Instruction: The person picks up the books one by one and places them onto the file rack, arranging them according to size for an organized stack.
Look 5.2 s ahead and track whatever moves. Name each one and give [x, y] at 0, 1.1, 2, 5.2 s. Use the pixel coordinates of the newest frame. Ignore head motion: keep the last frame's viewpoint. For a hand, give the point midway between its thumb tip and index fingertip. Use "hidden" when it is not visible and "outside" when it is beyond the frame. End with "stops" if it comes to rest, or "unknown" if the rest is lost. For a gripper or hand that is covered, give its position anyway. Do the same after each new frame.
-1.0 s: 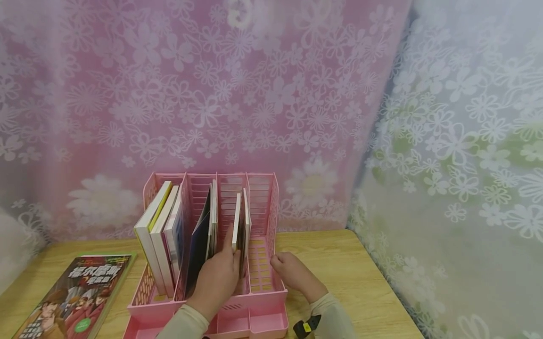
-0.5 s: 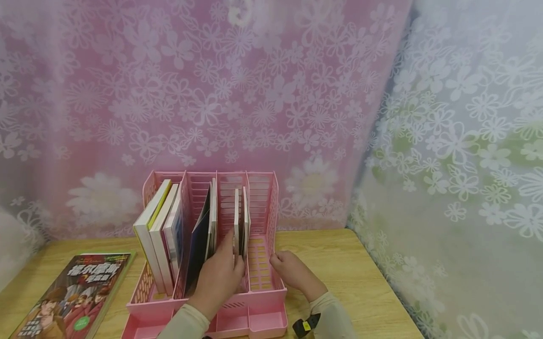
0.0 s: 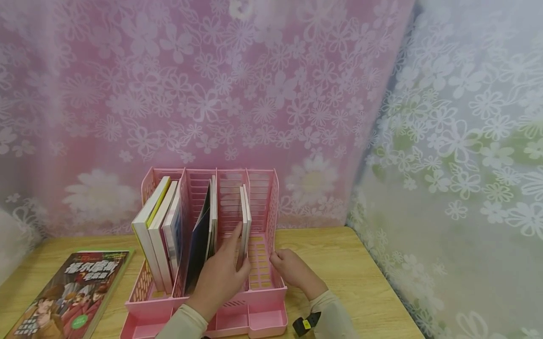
left hand: [253, 239] [206, 238] [157, 263] unknown

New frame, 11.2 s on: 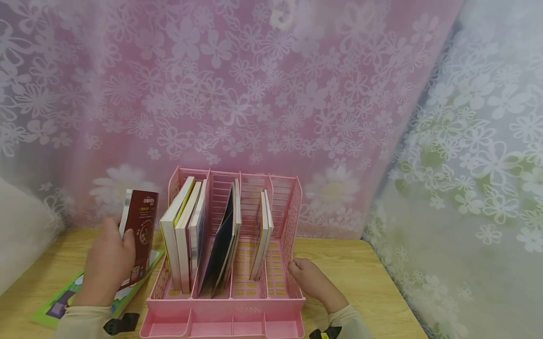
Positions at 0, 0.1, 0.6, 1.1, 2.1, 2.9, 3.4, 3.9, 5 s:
dark red illustrated book: [138, 235] [139, 237] [137, 247] [140, 244] [146, 241] [150, 239] [147, 238] [142, 222] [80, 190]
left hand: [131, 225] [130, 227] [144, 240] [151, 239] [157, 247] [157, 234] [154, 231] [138, 217] [77, 211]

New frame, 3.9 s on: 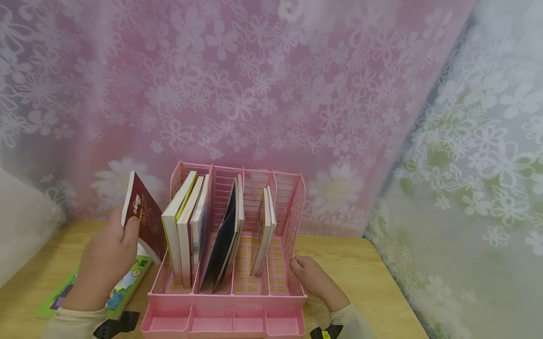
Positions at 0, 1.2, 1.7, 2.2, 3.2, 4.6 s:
dark red illustrated book: [144, 217] [82, 185] [101, 188] [169, 212] [242, 241] [242, 243]
left hand: [140, 211] [78, 206] [102, 223] [150, 245] [232, 253] [241, 244]

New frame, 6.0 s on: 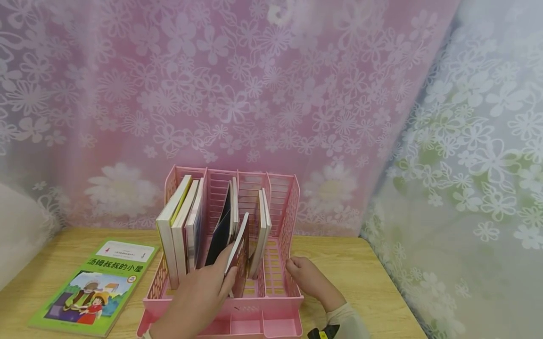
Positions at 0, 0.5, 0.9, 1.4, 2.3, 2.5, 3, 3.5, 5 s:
dark red illustrated book: [240, 254] [242, 252] [247, 254] [257, 253] [254, 242] [252, 242] [243, 235] [250, 232] [258, 232]
left hand: [244, 255] [245, 260] [242, 286] [256, 305] [262, 289] [261, 289] [255, 275] [252, 269] [260, 265]

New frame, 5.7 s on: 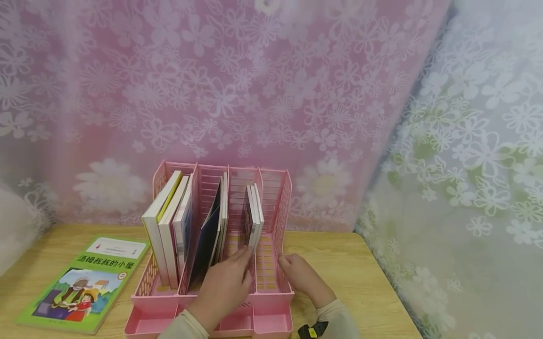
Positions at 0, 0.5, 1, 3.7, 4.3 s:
left hand: [256, 258] [258, 269] [234, 334] unknown

